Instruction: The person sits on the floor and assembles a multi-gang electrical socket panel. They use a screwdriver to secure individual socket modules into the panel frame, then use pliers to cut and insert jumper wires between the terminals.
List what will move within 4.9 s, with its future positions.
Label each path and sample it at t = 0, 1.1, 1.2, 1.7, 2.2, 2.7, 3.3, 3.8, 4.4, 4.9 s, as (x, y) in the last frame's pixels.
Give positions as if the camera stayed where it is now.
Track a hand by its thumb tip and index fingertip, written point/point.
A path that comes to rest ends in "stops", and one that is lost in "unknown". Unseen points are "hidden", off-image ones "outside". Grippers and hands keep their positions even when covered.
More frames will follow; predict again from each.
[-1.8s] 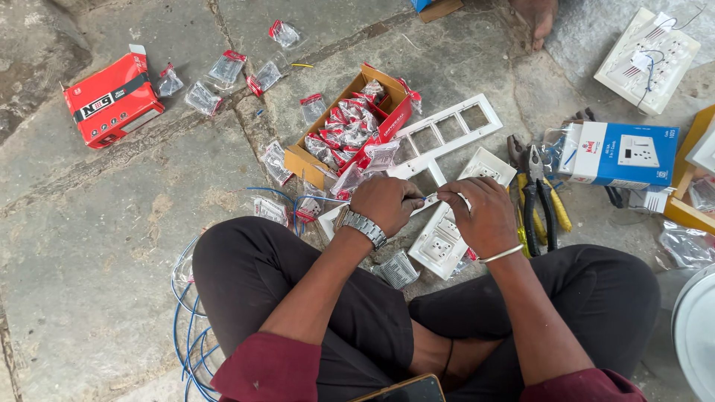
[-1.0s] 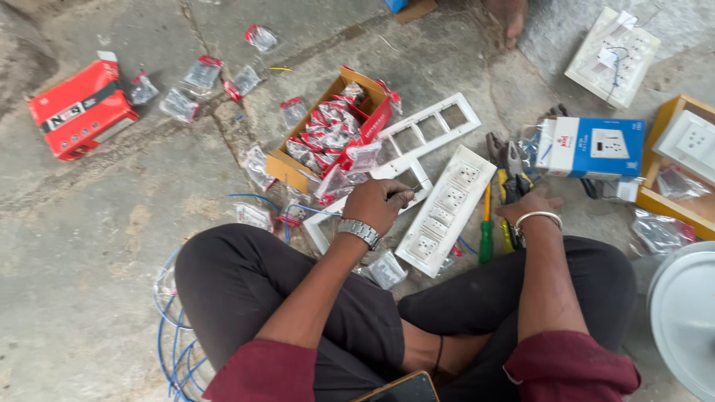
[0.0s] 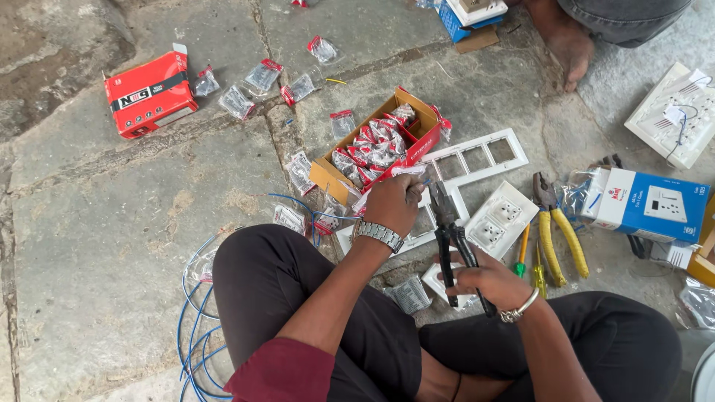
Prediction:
black-handled pliers: (451, 237) (447, 220) (451, 221) (449, 240) (484, 254) (566, 209) (570, 229) stops
long blue wire: (330, 216) (332, 220) (329, 226) (332, 208) (330, 214) (342, 203) (353, 205) (350, 206) stops
left hand: (422, 187)/(418, 187) (429, 202)/(423, 206) (418, 212)/(406, 209) (431, 212)/(424, 204) (416, 190)/(414, 189) (450, 214)/(450, 215) (464, 215)/(467, 214) (459, 211)/(462, 208) (456, 237)/(456, 240) (460, 244)/(458, 247)
right hand: (457, 278)/(446, 250) (452, 265)/(447, 248) (455, 258)/(453, 243) (472, 279)/(466, 243) (497, 278)/(494, 240) (525, 228)/(573, 209) (470, 226)/(470, 221) (469, 231)/(462, 231) (488, 234)/(490, 216) (476, 245)/(479, 238)

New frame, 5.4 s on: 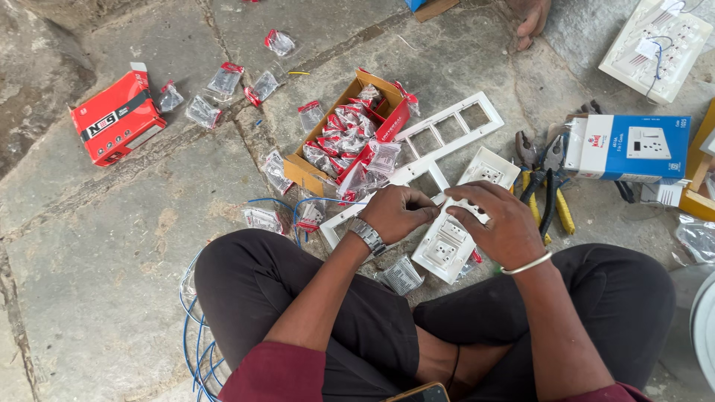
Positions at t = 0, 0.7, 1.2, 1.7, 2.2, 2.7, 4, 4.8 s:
white multi-gang socket panel: (463, 220) (463, 220) (463, 220) (463, 220) (463, 220) (463, 220) (425, 155) (426, 156)
left hand: (435, 213)/(432, 210) (435, 208)/(437, 205) (432, 200)/(434, 194) (443, 210)/(439, 204) (433, 185)/(436, 183) (432, 186)/(438, 185) (424, 199)/(418, 169) (427, 200)/(417, 169)
right hand: (450, 213)/(452, 194) (452, 210)/(448, 221) (471, 197)/(475, 203) (454, 207)/(457, 200) (448, 199)/(447, 191) (443, 195)/(435, 194) (452, 207)/(460, 204) (453, 208)/(462, 205)

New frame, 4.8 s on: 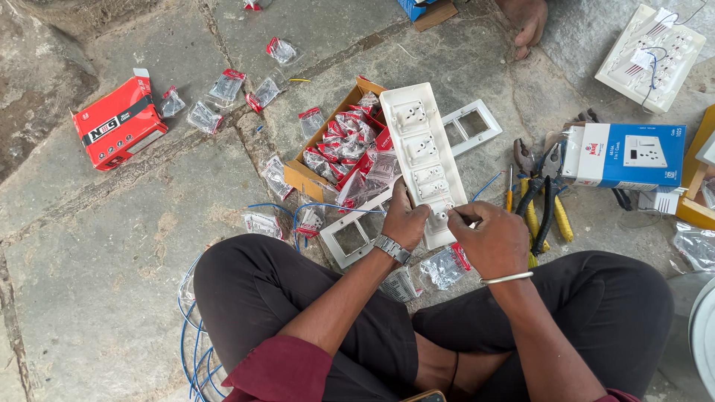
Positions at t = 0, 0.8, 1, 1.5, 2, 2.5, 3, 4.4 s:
white multi-gang socket panel: (425, 164) (427, 163) (427, 163) (426, 163) (427, 164) (427, 164) (429, 165) (438, 173)

